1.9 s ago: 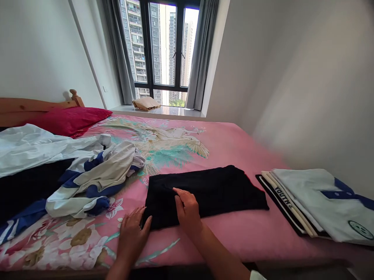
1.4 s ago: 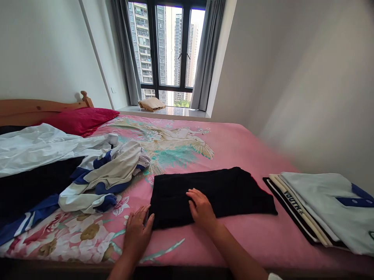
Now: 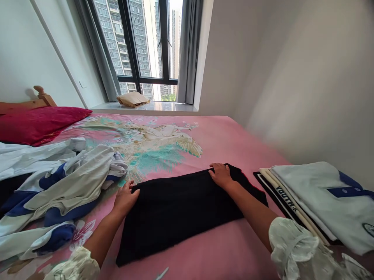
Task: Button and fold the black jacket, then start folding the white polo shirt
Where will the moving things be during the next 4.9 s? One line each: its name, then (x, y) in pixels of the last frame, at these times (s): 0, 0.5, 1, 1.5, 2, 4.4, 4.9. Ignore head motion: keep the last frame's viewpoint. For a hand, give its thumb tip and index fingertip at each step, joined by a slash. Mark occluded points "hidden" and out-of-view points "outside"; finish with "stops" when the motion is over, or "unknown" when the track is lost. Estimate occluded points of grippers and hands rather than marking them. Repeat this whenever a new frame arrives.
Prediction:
black jacket with red trim: (187, 207) (193, 202) (193, 204) (198, 203) (203, 202) (221, 188) (226, 187)
left hand: (140, 188)/(138, 181) (148, 219)/(144, 219) (149, 226)/(147, 223) (143, 217)/(144, 211) (142, 216)/(142, 212) (245, 173)/(238, 169) (236, 185)/(226, 170)
right hand: (211, 169)/(210, 168) (226, 191)/(224, 186) (224, 190)/(221, 188) (220, 191)/(219, 188) (172, 218)/(165, 212) unknown

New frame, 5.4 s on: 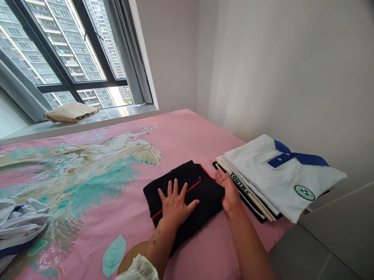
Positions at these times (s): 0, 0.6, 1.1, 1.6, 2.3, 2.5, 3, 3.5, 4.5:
black jacket with red trim: (184, 201) (185, 205) (182, 199) (160, 240) (167, 257) (163, 269) (166, 256) (162, 266) (161, 266)
left hand: (197, 200)/(186, 183) (149, 203)/(152, 201) (177, 181)/(173, 171) outside/(189, 253) outside/(120, 276) outside/(111, 267) outside/(130, 254) outside (153, 265)/(146, 237)
right hand: (221, 171)/(216, 164) (181, 188)/(182, 178) (187, 176)/(185, 168) (191, 191)/(183, 192) (191, 212)/(190, 205) (182, 215)/(183, 195) (179, 243)/(182, 214) outside (165, 259)/(164, 231)

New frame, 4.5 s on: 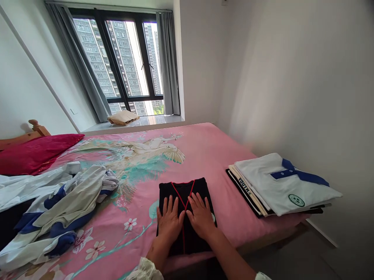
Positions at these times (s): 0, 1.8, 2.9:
right hand: (189, 210)/(188, 198) (214, 235)/(222, 251) (206, 187)/(206, 189)

